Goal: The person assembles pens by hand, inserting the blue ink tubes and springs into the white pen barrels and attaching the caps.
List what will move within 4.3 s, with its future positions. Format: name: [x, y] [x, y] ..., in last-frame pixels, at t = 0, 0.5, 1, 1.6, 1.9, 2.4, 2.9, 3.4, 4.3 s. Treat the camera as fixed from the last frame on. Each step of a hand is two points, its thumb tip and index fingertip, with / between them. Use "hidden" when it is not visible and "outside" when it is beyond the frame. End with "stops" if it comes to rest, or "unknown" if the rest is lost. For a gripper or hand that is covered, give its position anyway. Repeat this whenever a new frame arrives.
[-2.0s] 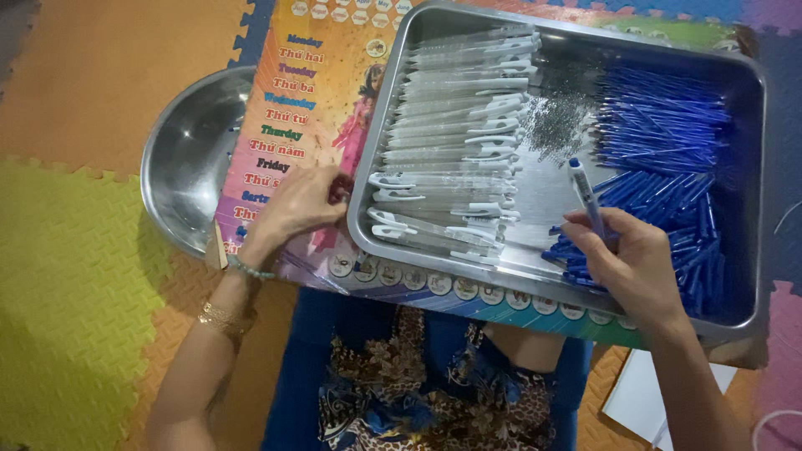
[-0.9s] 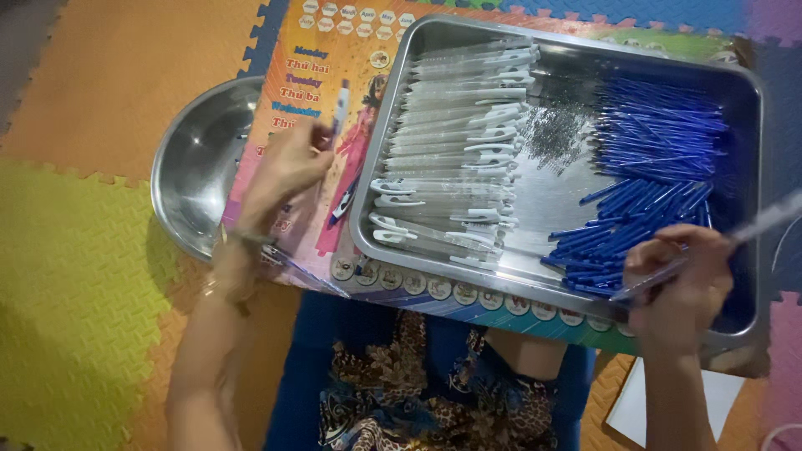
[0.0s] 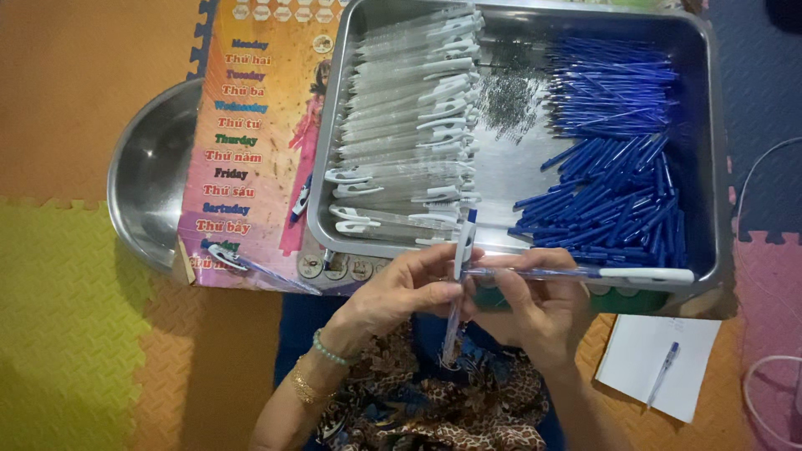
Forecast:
assembled blue pen with white clip: [579, 273] [579, 271] [552, 314] [585, 247] [572, 227] [575, 219] [615, 198] [651, 176] [582, 226]
clear pen barrel with white clip: [459, 286] [463, 286] [467, 292] [471, 296] [466, 286] [465, 286] [473, 284] [464, 287] [483, 248]
blue plastic pen plunger: [471, 217] [476, 221] [479, 217] [519, 246] [522, 245] [526, 242] [530, 240] hidden hidden
left hand: [460, 290]/[484, 255] [465, 292]/[484, 257] [473, 294]/[488, 254] [476, 297]/[500, 263] [476, 283]/[497, 250] [469, 289]/[490, 254] [482, 287]/[503, 252] [473, 288]/[493, 252] [477, 254]/[508, 235]
right hand: [500, 270]/[513, 262] [492, 266]/[512, 267] [481, 286]/[491, 304] [534, 244]/[514, 220] [525, 235]/[496, 237] [514, 240]/[504, 232] [548, 211]/[545, 224] [609, 189]/[598, 215] [546, 227]/[511, 236]

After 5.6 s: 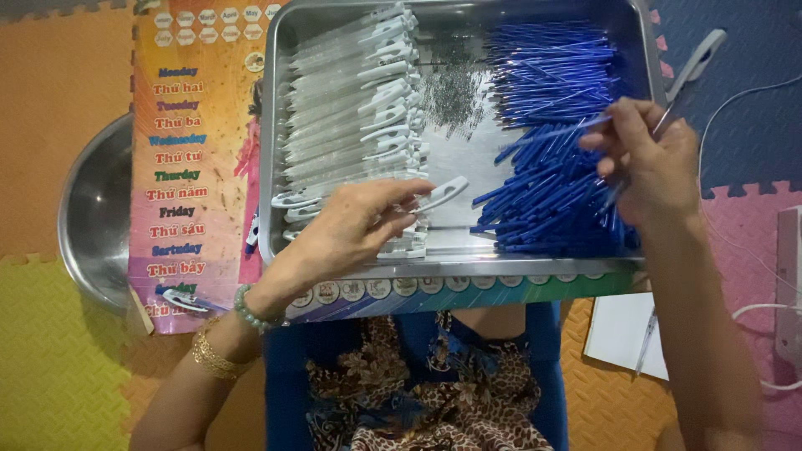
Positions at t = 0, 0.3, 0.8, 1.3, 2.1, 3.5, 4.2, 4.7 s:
assembled blue pen with white clip: [664, 115] [650, 74] [644, 70] [640, 61] [636, 68] [643, 78] [659, 56] [512, 85]
clear pen barrel with white clip: [403, 210] [406, 208] [380, 180] [304, 58] [315, 97] [339, 118] stops
thin blue ink tube: [564, 130] [555, 101] [557, 91] [552, 95] [541, 101] [539, 113] [567, 94] hidden
left hand: [413, 221]/[432, 185] [416, 221]/[435, 182] [386, 188]/[405, 153] [307, 46]/outside [266, 72]/[269, 83] [494, 117]/[467, 135] [449, 77]/[450, 100] [225, 160]/[218, 141]
right hand: [619, 104]/[605, 112] [609, 60]/[597, 68] [606, 65]/[600, 58] [591, 66]/[589, 63] [585, 74]/[587, 70] [588, 83]/[585, 81] [626, 61]/[624, 51] [495, 116]/[490, 124]

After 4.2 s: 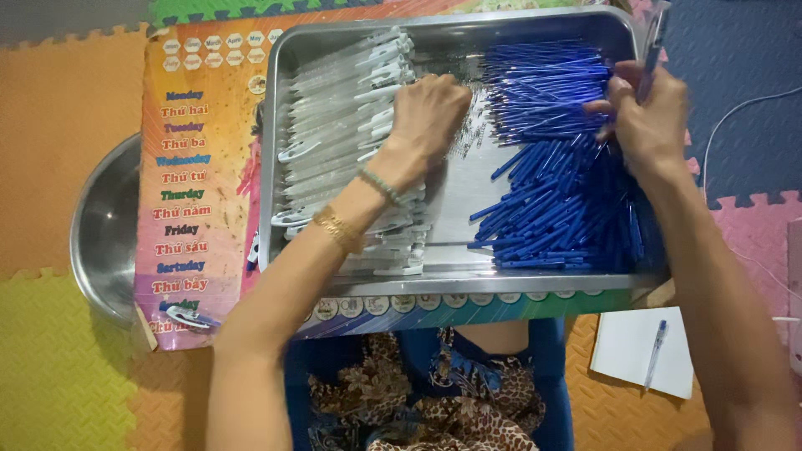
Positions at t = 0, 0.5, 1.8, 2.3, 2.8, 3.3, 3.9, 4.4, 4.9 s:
assembled blue pen with white clip: [647, 73] [501, 103] [508, 35] [495, 51] [492, 51] [484, 59] [534, 121] [576, 256] [455, 306]
clear pen barrel with white clip: [256, 248] [256, 248] [256, 248] [256, 248] [256, 248] [256, 248] [261, 236] [162, 232] [352, 372]
left hand: [442, 94]/[443, 117] [217, 184]/[210, 166] [220, 274]/[218, 253] [236, 276]/[231, 255] [239, 276]/[232, 255] [237, 277]/[233, 258] [276, 248]/[269, 219] [208, 277]/[194, 258] [431, 347]/[429, 360]
right hand: [614, 78]/[612, 68] [485, 134]/[481, 141] [509, 50]/[498, 50] [501, 60]/[503, 74] [495, 64]/[495, 63] [488, 64]/[486, 69] [498, 132]/[486, 131] [528, 255]/[502, 260] [439, 303]/[408, 285]

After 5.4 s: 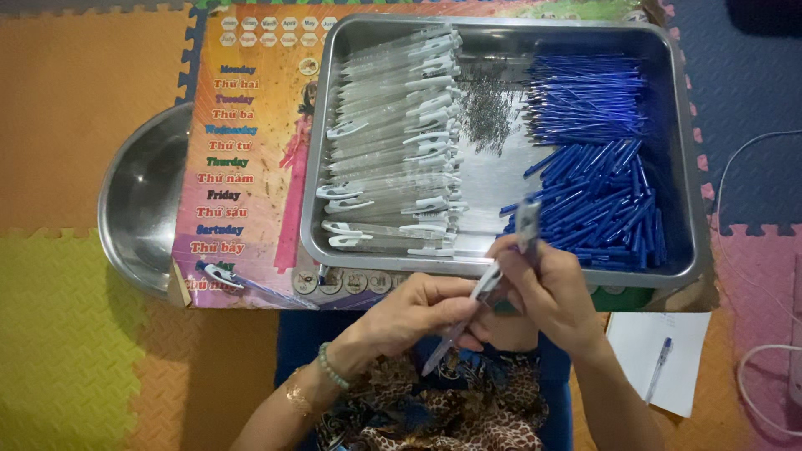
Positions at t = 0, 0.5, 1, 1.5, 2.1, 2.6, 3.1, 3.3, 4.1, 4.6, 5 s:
assembled blue pen with white clip: [528, 248] [581, 287] [575, 297] [525, 376] [564, 245] [550, 228] [582, 212] [619, 182] [584, 191] [539, 180] [524, 219]
clear pen barrel with white clip: [461, 319] [451, 285] [457, 286] [465, 280] [477, 297] [480, 296] [481, 301] [476, 301] [471, 310] [455, 326] [463, 318]
blue plastic pen plunger: hidden [482, 227] [481, 229] [487, 226] hidden hidden [534, 250] [546, 237] [526, 243] [482, 226] [482, 226]
thin blue ink tube: hidden hidden hidden hidden hidden hidden hidden [519, 262] [505, 270] [496, 255] [504, 242]
left hand: [476, 306]/[500, 292] [453, 268]/[482, 267] [460, 278]/[483, 265] [464, 279]/[482, 263] [486, 292]/[512, 275] [488, 287]/[505, 259] [494, 298]/[509, 264] [486, 300]/[503, 265] [492, 292]/[510, 267] [477, 285]/[501, 266] [482, 277]/[502, 253]
right hand: [504, 253]/[490, 262] [498, 292]/[525, 279] [494, 283]/[505, 276] [468, 309]/[479, 307] [520, 255]/[499, 248] [519, 240]/[504, 252] [545, 219]/[542, 247] [579, 190]/[567, 213] [548, 204]/[542, 225] [522, 200]/[515, 192] [496, 253]/[488, 249]

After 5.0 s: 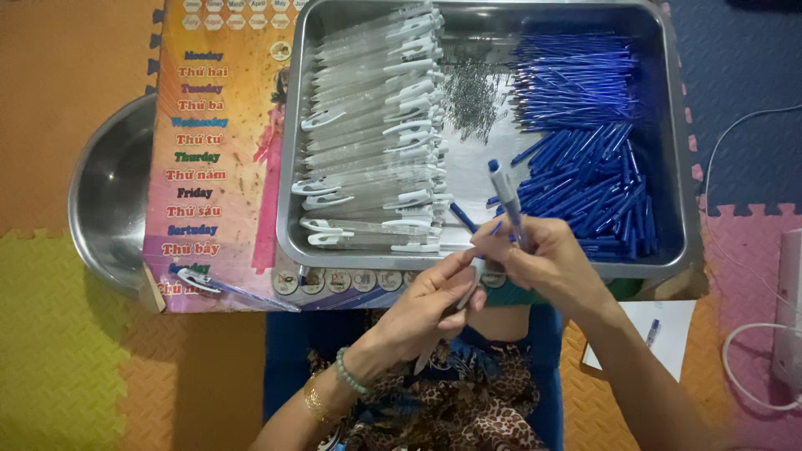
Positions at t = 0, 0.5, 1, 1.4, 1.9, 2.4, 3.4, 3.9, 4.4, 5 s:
assembled blue pen with white clip: [511, 210] [579, 134] [652, 65] [658, 48] [487, 217] [509, 70] [522, 95] [541, 144] [550, 174] [562, 181]
clear pen barrel with white clip: [451, 313] [452, 315] [451, 312] [448, 312] [447, 309] [345, 160] [356, 159] stops
thin blue ink tube: [491, 234] [522, 202] [572, 128] hidden hidden hidden hidden hidden hidden hidden
left hand: [469, 271]/[489, 246] [469, 274]/[491, 252] [470, 272]/[496, 258] [469, 272]/[494, 257] [471, 267]/[488, 238] [302, 150]/[282, 145] [229, 178]/[228, 155] [251, 176]/[241, 147] [306, 272]/[305, 193] [282, 150]/[268, 132]
right hand: [483, 246]/[474, 243] [538, 160]/[530, 168] [611, 82]/[616, 79] [629, 74]/[675, 25] [474, 246]/[462, 234] [487, 99]/[507, 98] [500, 120]/[505, 126] [511, 168]/[507, 177] [519, 192]/[514, 204] [530, 200]/[524, 212]

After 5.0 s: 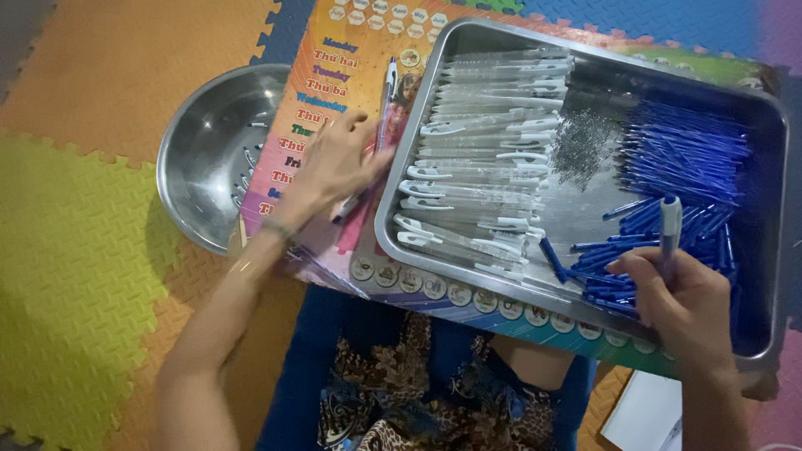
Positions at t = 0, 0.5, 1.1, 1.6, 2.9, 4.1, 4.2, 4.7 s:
assembled blue pen with white clip: [668, 248] [735, 297] [669, 321] [674, 326] [671, 284] [595, 229] [592, 229] [663, 257]
clear pen barrel with white clip: [386, 110] [380, 88] [517, 271] [531, 291] [538, 321] [516, 315] [514, 320] [555, 301]
blue plastic pen plunger: [392, 61] [400, 24] [589, 217] [615, 244] [627, 294] [595, 262] [603, 255] [603, 255]
left hand: [395, 148]/[381, 128] [383, 111]/[385, 93] [516, 292]/[537, 249] [535, 310]/[559, 266] [543, 317]/[567, 293] [527, 299]/[555, 288] [529, 302]/[556, 294] [583, 289]/[599, 257]
right hand: [628, 258]/[616, 267] [773, 290]/[691, 283] [581, 293]/[593, 290] [578, 293]/[591, 288] [603, 294]/[579, 281] [587, 257]/[581, 247] [585, 253]/[575, 244] [613, 272]/[608, 247]

